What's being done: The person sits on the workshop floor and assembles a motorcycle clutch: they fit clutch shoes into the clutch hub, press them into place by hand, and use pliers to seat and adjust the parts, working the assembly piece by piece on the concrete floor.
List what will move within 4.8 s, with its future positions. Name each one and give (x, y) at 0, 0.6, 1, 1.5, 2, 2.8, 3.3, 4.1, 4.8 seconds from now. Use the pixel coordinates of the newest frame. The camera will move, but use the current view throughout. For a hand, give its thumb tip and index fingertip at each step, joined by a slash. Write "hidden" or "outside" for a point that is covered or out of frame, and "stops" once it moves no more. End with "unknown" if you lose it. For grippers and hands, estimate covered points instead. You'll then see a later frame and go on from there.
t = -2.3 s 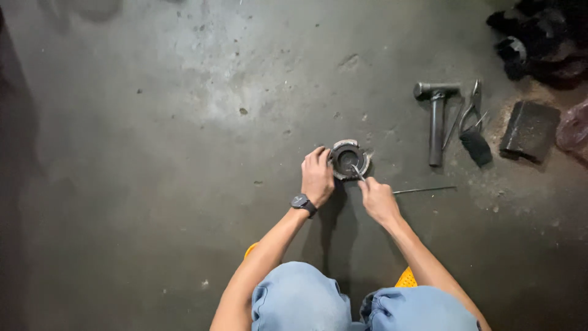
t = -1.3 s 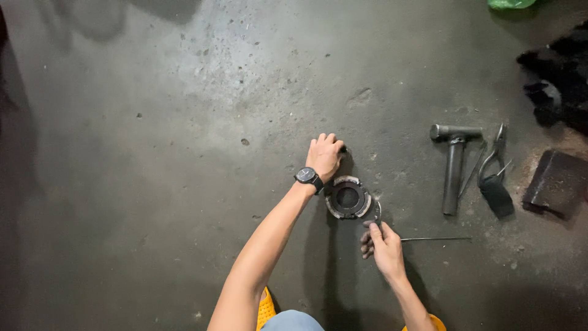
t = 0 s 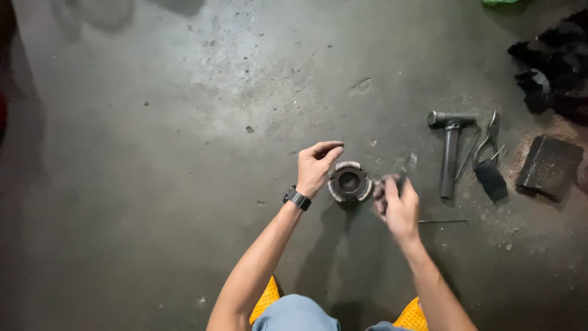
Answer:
round metal clutch assembly: (349, 182) (349, 182) (349, 182) (349, 182) (361, 185) (353, 179) stops
slim metal pliers: (404, 177) (348, 179) (353, 181) (400, 195) (367, 218) (366, 210) stops
left hand: (340, 151)/(342, 146) (337, 177)/(335, 171) (343, 180)/(340, 175) (309, 188)/(309, 182) (350, 204)/(359, 160) (340, 188)/(333, 157) (305, 183)/(305, 178) (324, 180)/(325, 177) (343, 195)/(343, 189)
right hand: (391, 181)/(386, 183) (347, 189)/(353, 198) (353, 189)/(359, 201) (386, 198)/(385, 204) (366, 225)/(370, 237) (358, 213)/(364, 224) stops

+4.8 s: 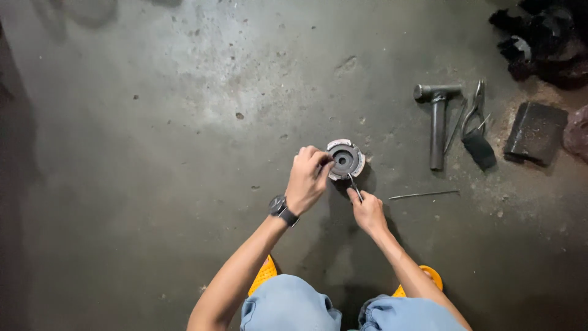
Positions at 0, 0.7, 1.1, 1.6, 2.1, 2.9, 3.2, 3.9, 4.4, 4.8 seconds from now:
slim metal pliers: (356, 188) (356, 188) (357, 189) (360, 197) (360, 189) (357, 185) (354, 183) (355, 186) (347, 176) (375, 192)
left hand: (333, 168)/(332, 162) (342, 172)/(339, 168) (343, 184)/(343, 172) (341, 184)/(343, 171) (331, 185)/(340, 175) (331, 187)/(341, 174) (331, 186)/(342, 174) (327, 189)/(335, 177) (312, 140)/(314, 132) (325, 118)/(331, 114)
right hand: (350, 190)/(358, 204) (352, 190)/(359, 202) (351, 190)/(360, 202) (356, 199)/(363, 204) (361, 180)/(361, 190) (358, 178)/(367, 186) (359, 182)/(363, 194) (358, 186)/(367, 195) (350, 186)/(355, 187) (362, 196)/(359, 197)

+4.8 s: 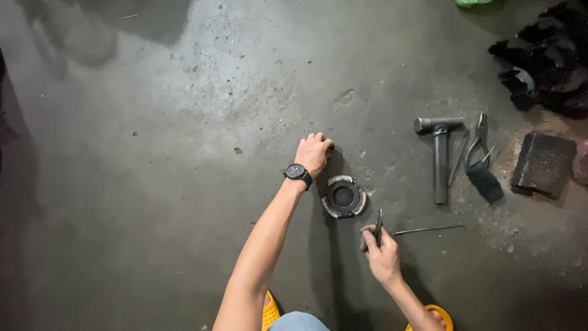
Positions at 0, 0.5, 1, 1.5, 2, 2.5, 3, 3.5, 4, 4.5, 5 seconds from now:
round metal clutch assembly: (344, 197) (344, 197) (344, 197) (344, 197) (344, 197) (354, 196) (355, 191) (351, 191) (345, 191) stops
slim metal pliers: (379, 228) (359, 206) (338, 197) (337, 198) (351, 201) (392, 213) (368, 224) (363, 216) stops
left hand: (325, 149)/(330, 145) (331, 171)/(332, 162) (323, 190)/(323, 186) (327, 198)/(323, 194) (311, 193)/(308, 188) (362, 213)/(335, 173) (346, 216)/(348, 173) (344, 214)/(350, 170) (331, 210)/(330, 174) (294, 195)/(288, 194) (298, 193)/(291, 190)
right hand: (365, 232)/(361, 232) (361, 218)/(354, 219) (340, 204)/(344, 211) (338, 209)/(348, 216) (353, 203)/(356, 213) (388, 221)/(385, 228) (367, 231)/(374, 239) (360, 224)/(368, 229) (354, 222)/(364, 232) stops

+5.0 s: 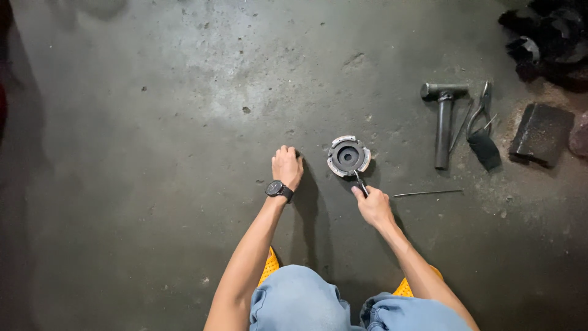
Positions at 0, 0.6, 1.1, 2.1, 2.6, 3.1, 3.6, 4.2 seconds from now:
round metal clutch assembly: (348, 156) (348, 156) (350, 154) (392, 145) (362, 153) (356, 155) stops
slim metal pliers: (361, 184) (360, 185) (359, 184) (396, 180) (370, 184) (362, 185) stops
left hand: (301, 158)/(295, 155) (330, 157)/(326, 155) (344, 164)/(343, 159) (340, 159)/(345, 155) (325, 154)/(320, 150) (350, 167)/(350, 161) (352, 167)/(351, 164) (350, 177)/(352, 163)
right hand: (355, 188)/(363, 198) (353, 189)/(362, 199) (354, 189)/(361, 197) (385, 183)/(392, 196) (362, 187)/(369, 199) (354, 190)/(360, 197) stops

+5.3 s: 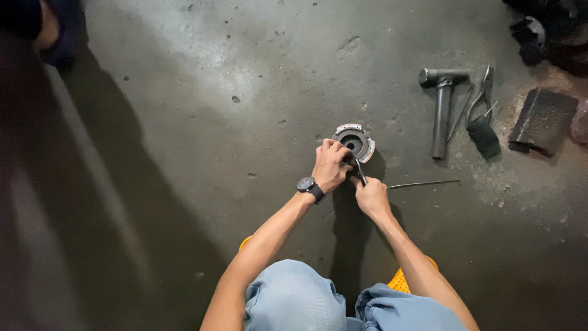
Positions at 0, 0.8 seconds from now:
left hand: (348, 168)/(350, 153) (333, 172)/(344, 162)
right hand: (355, 177)/(359, 184) (366, 167)/(366, 178)

